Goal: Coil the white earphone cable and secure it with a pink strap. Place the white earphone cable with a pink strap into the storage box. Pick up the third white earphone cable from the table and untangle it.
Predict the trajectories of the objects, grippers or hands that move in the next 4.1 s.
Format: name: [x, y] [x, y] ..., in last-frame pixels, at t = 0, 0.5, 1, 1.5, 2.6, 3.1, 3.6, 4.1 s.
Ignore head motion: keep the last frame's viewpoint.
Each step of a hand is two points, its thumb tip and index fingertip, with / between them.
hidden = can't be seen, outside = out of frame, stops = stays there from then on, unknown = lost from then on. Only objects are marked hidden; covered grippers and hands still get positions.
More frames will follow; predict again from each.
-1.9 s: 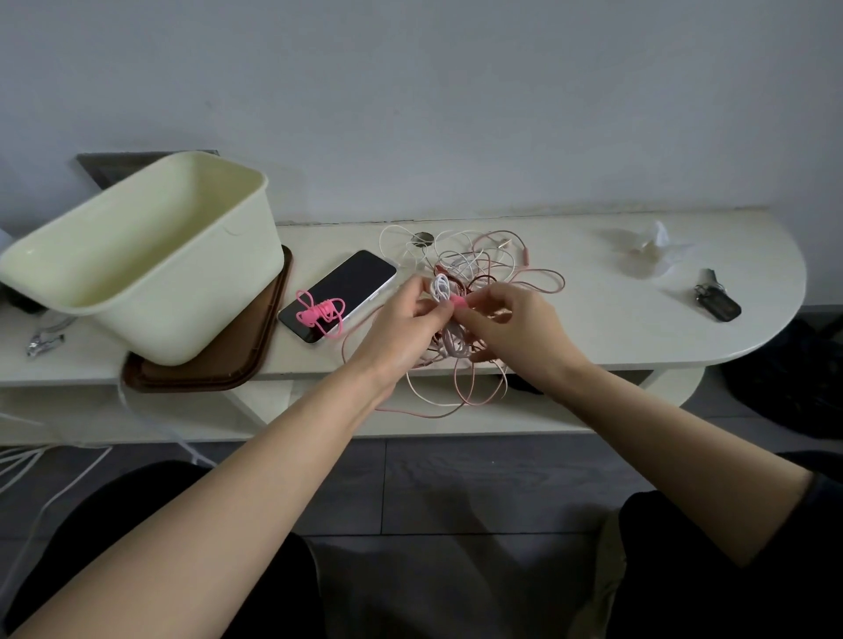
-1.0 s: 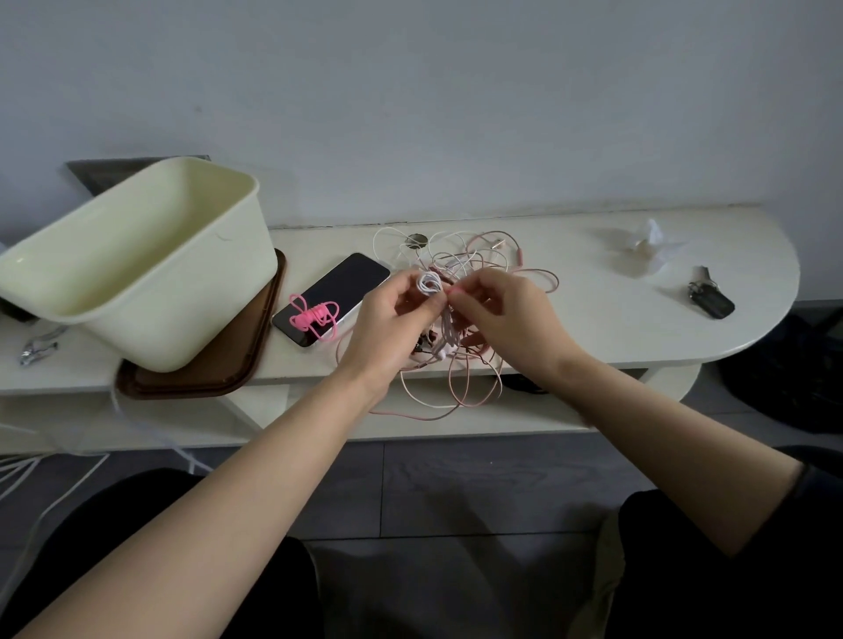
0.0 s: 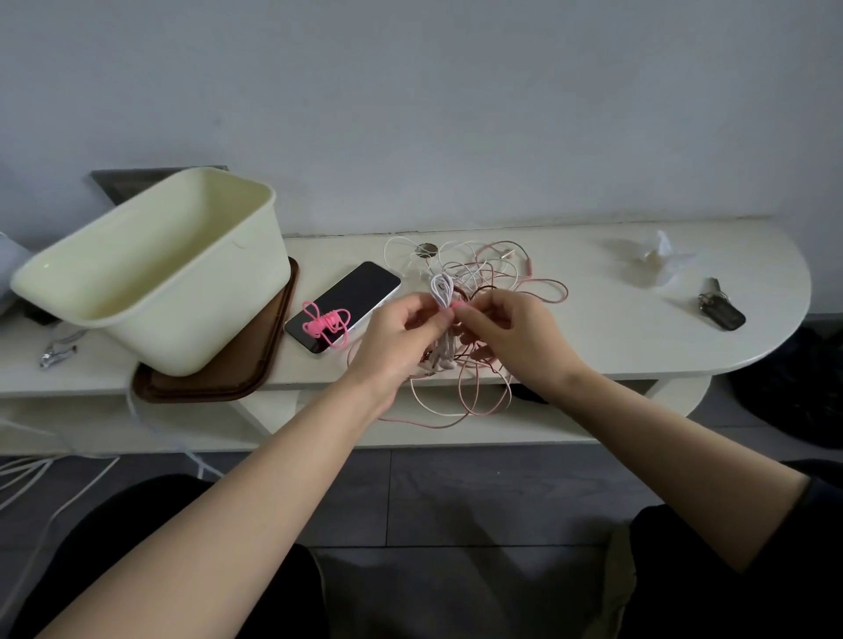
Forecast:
coiled white earphones with pink strap: [445, 316] [426, 370] [308, 272] [146, 229] [144, 301] [144, 301] hidden hidden
tangle of red and pink earphones: [487, 290] [487, 290] [487, 290] [487, 290] [487, 290] [466, 313] [476, 303] [486, 293]
left hand: [448, 311]/[456, 306] [419, 360]/[417, 365] [159, 295]/[157, 268] [107, 313]/[119, 302] [335, 337]/[346, 326] [408, 383]/[406, 356] [400, 326]/[412, 298] [358, 313]/[376, 297]
right hand: [454, 306]/[456, 315] [427, 363]/[427, 366] [297, 257]/[303, 256] [133, 215]/[141, 227] [426, 299]/[424, 284] [471, 352]/[455, 321] [493, 315]/[469, 289] [415, 312]/[414, 300]

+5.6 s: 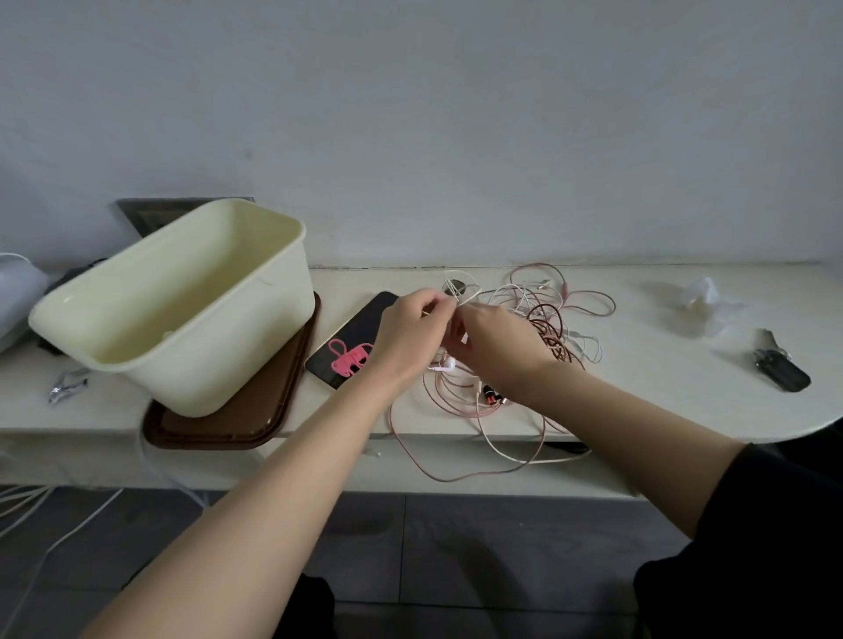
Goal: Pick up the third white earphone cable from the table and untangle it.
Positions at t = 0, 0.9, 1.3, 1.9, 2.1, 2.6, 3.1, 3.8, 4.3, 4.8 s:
white earphone cable: [454, 302] [469, 327] [438, 360] [440, 333] [450, 331] [442, 319] [449, 348] [451, 334] [443, 306] [451, 312]
tangle of red and pink earphones: [537, 329] [537, 329] [537, 329] [537, 329] [537, 329] [537, 329] [537, 329] [537, 329] [517, 383] [530, 394]
left hand: [450, 296]/[464, 311] [466, 310]/[468, 331] [419, 339]/[422, 355] [398, 313]/[407, 333] [435, 307]/[442, 330] [443, 335]/[424, 326] [458, 371]/[458, 369] [435, 356]/[440, 358] [378, 312]/[383, 319] [391, 336]/[384, 370]
right hand: [440, 330]/[448, 327] [452, 345]/[448, 335] [453, 404]/[409, 378] [434, 387]/[420, 371] [427, 397]/[418, 368] [446, 364]/[448, 361] [452, 354]/[452, 367] [469, 340]/[480, 348] [505, 316]/[499, 332] [532, 287]/[524, 306]

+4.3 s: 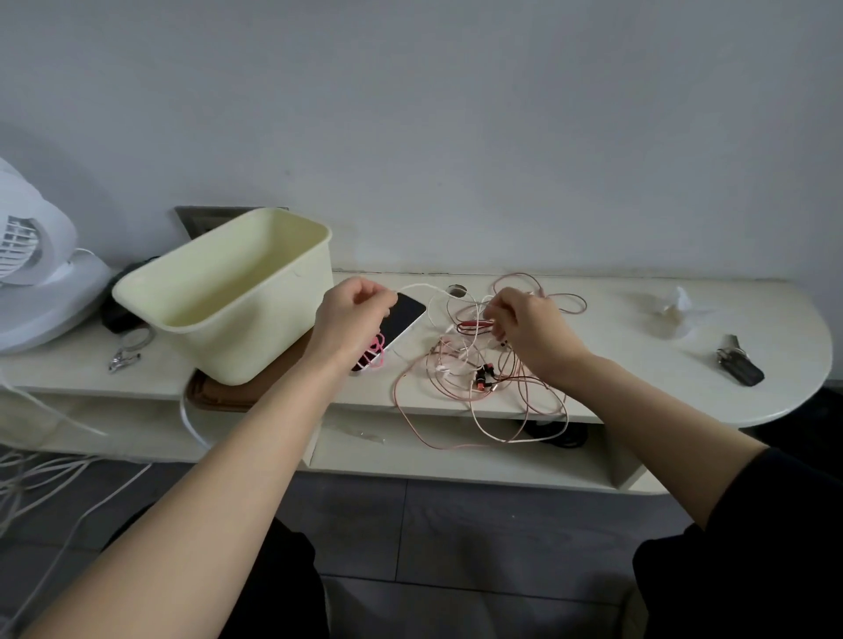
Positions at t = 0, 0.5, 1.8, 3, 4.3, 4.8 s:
white earphone cable: [441, 294] [446, 296] [442, 352] [470, 288] [434, 352] [430, 357]
tangle of red and pink earphones: [498, 356] [503, 357] [516, 330] [506, 353] stops
left hand: [388, 295]/[391, 299] [398, 314]/[391, 339] [434, 357]/[445, 360] [443, 274]/[471, 274] [422, 351]/[428, 366] [420, 351]/[406, 376]
right hand: [492, 304]/[487, 318] [507, 274]/[503, 291] [441, 360]/[447, 337] [506, 320]/[516, 335] [449, 375]/[457, 385] [445, 345]/[453, 322]

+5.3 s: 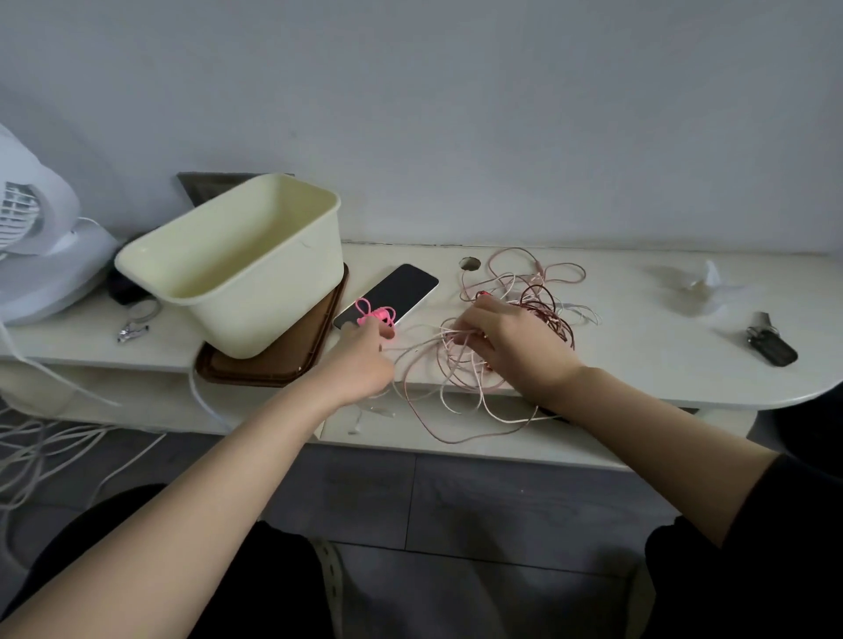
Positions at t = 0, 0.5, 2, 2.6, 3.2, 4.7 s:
white earphone cable: [408, 353] [419, 412] [459, 403] [452, 392] [456, 404] [489, 355]
left hand: [383, 363]/[395, 335] [437, 351]/[451, 367] [475, 362]/[466, 365] [450, 347]/[463, 374] [482, 345]/[501, 353] [483, 349]/[497, 381]
right hand: [458, 333]/[456, 331] [443, 428]/[419, 419] [466, 368]/[466, 373] [560, 307]/[562, 317] [480, 386]/[478, 335] [511, 327]/[524, 341]

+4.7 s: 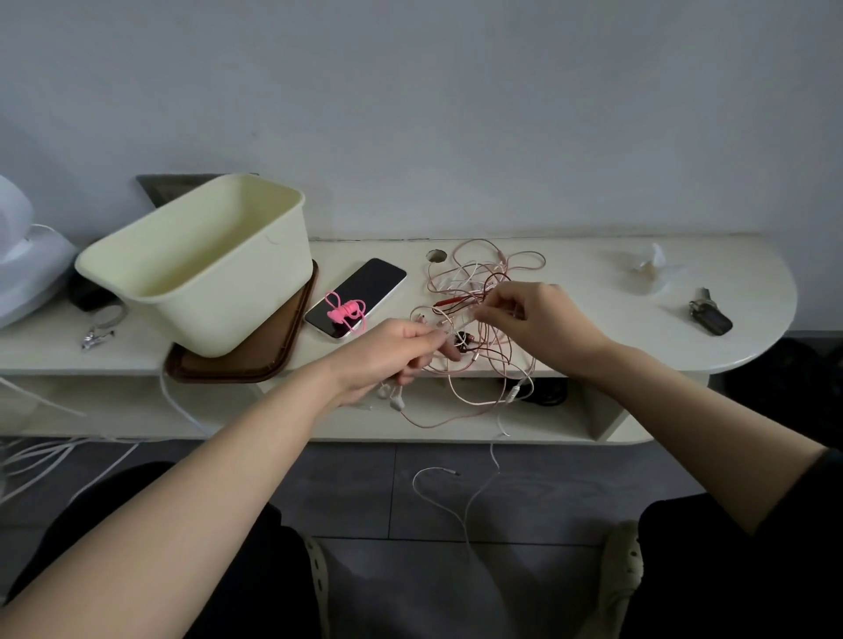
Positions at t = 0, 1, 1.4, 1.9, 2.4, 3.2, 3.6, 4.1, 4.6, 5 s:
white earphone cable: [452, 336] [400, 310] [431, 337] [424, 316] [412, 302] [430, 336] [420, 302] [422, 324] [425, 333] [424, 307]
left hand: [446, 330]/[461, 359] [375, 247]/[399, 241] [443, 318]/[461, 341] [422, 277]/[458, 274] [398, 245]/[428, 239] [443, 308]/[470, 326] [412, 257]/[449, 248] [439, 294]/[460, 302] [443, 312]/[452, 348] [416, 269]/[456, 265]
right hand: [471, 308]/[483, 321] [442, 351]/[441, 353] [445, 318]/[456, 327] [466, 299]/[452, 318] [441, 338]/[429, 350] [472, 296]/[482, 312] [450, 334]/[441, 356] [428, 362]/[422, 379] [471, 298]/[476, 320] [460, 321]/[453, 343]

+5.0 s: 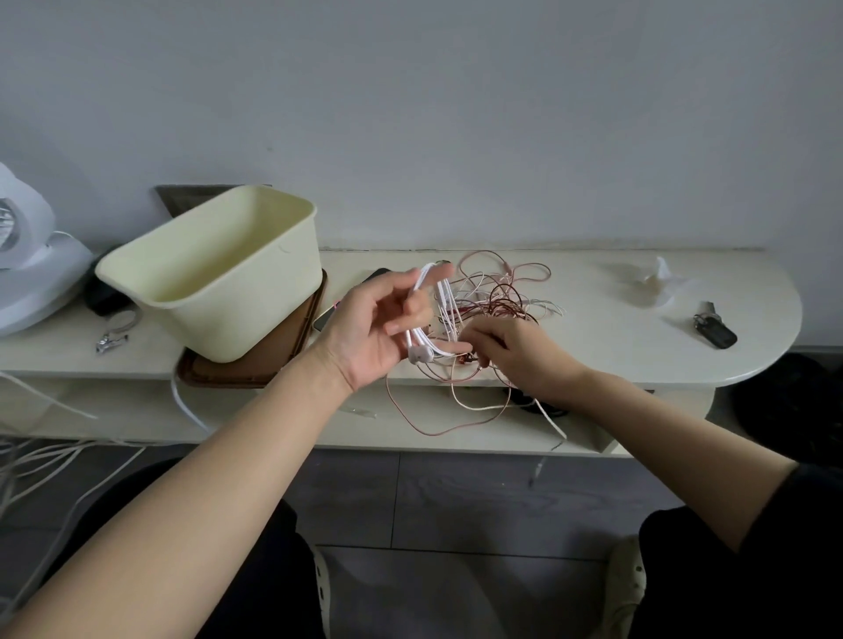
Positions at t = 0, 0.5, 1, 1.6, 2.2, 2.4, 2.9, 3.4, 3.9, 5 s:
white earphone cable: [432, 316] [422, 329] [426, 358] [435, 310] [441, 343] [438, 360] [437, 356] [452, 366] [451, 362] [465, 351]
left hand: [425, 279]/[464, 275] [444, 292]/[463, 298] [456, 330]/[458, 368] [421, 264]/[458, 266] [456, 307]/[476, 312] [462, 317]/[462, 353] [452, 341]/[445, 362] [453, 341]/[441, 365] [451, 328]/[453, 363] [461, 361]/[447, 371]
right hand: [467, 331]/[460, 351] [433, 379]/[426, 390] [476, 322]/[471, 337] [460, 347]/[445, 367] [441, 365]/[446, 361] [441, 373]/[452, 361] [454, 338]/[458, 325] [451, 358]/[468, 362] [458, 341]/[463, 357] [474, 332]/[470, 341]

